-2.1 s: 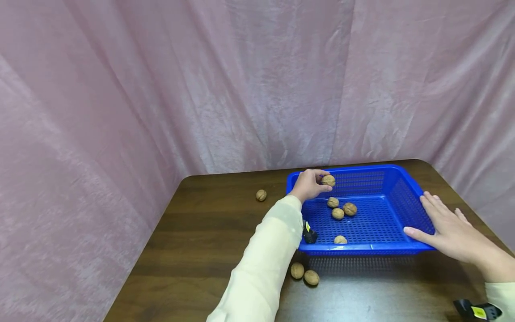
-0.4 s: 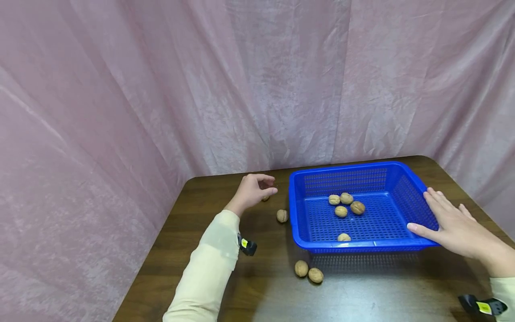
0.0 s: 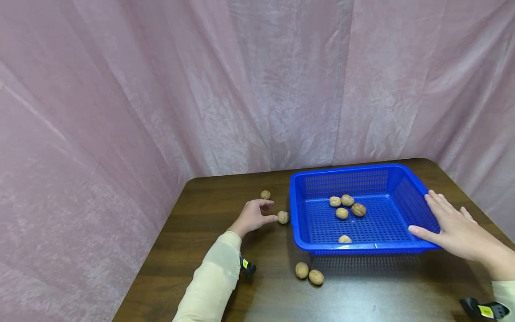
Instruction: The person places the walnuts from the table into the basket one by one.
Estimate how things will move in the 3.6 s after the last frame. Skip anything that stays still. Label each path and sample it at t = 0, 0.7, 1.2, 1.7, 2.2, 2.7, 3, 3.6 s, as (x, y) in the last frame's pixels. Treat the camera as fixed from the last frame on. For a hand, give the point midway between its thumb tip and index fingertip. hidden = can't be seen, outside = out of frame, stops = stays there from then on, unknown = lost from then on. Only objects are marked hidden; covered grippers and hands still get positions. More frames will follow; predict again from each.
light brown walnut: (282, 217) (283, 218) (281, 217) (275, 206) (291, 196) (318, 178) (326, 168) hidden
left hand: (274, 209) (284, 218) (281, 217) (276, 207) (291, 195) (316, 177) (325, 168) unknown

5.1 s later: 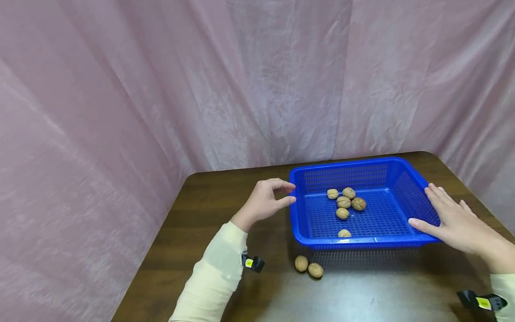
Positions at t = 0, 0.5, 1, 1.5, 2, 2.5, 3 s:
light brown walnut: (301, 263) (301, 263) (301, 263) (301, 263) (280, 239) (287, 204) (319, 180)
left hand: (293, 193) (284, 241) (300, 261) (302, 264) (282, 240) (288, 205) (319, 180)

